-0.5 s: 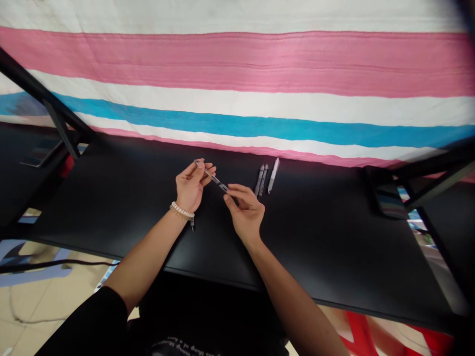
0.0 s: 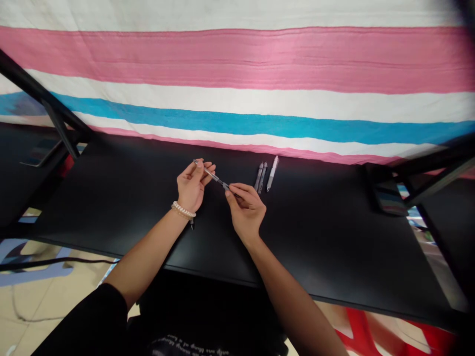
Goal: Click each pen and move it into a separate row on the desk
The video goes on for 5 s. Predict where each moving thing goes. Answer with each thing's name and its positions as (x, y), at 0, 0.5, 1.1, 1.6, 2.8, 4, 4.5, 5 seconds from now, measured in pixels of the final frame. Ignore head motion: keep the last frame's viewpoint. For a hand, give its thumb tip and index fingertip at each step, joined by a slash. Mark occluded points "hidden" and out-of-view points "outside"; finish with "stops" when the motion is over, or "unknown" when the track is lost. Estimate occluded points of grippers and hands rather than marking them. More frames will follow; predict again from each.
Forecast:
dark gray click pen: (215, 178) (216, 179) (218, 181) (204, 191) (253, 182) stops
dark gray click pen: (192, 222) (192, 222) (192, 222) (192, 222) (210, 182) (213, 178) (216, 182) (215, 182)
left hand: (202, 160)/(203, 161) (205, 162)/(206, 164) (208, 163)/(207, 163) (189, 162)/(196, 167) (199, 161)/(200, 163) (206, 164)/(206, 165) stops
right hand: (228, 191)/(227, 188) (228, 190)/(237, 182) (229, 193)/(230, 188) (212, 206)/(210, 197) (217, 198)/(215, 194) (225, 191)/(225, 184) (227, 192)/(225, 190) (225, 192)/(225, 190)

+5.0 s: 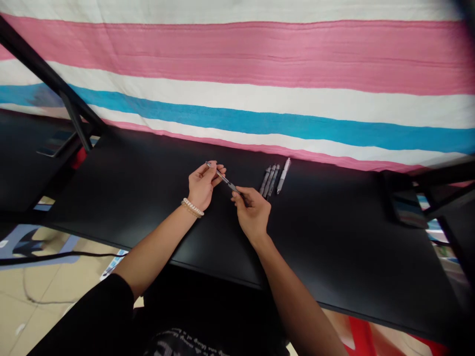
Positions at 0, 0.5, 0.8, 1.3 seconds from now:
dark gray click pen: (226, 180) (225, 179) (225, 180) (213, 192)
left hand: (217, 161)/(217, 163) (218, 162)/(217, 163) (218, 162)/(218, 163) (201, 159)/(209, 166)
right hand: (234, 191)/(235, 189) (235, 189)/(233, 190) (234, 191)/(231, 191) (216, 204)/(216, 204)

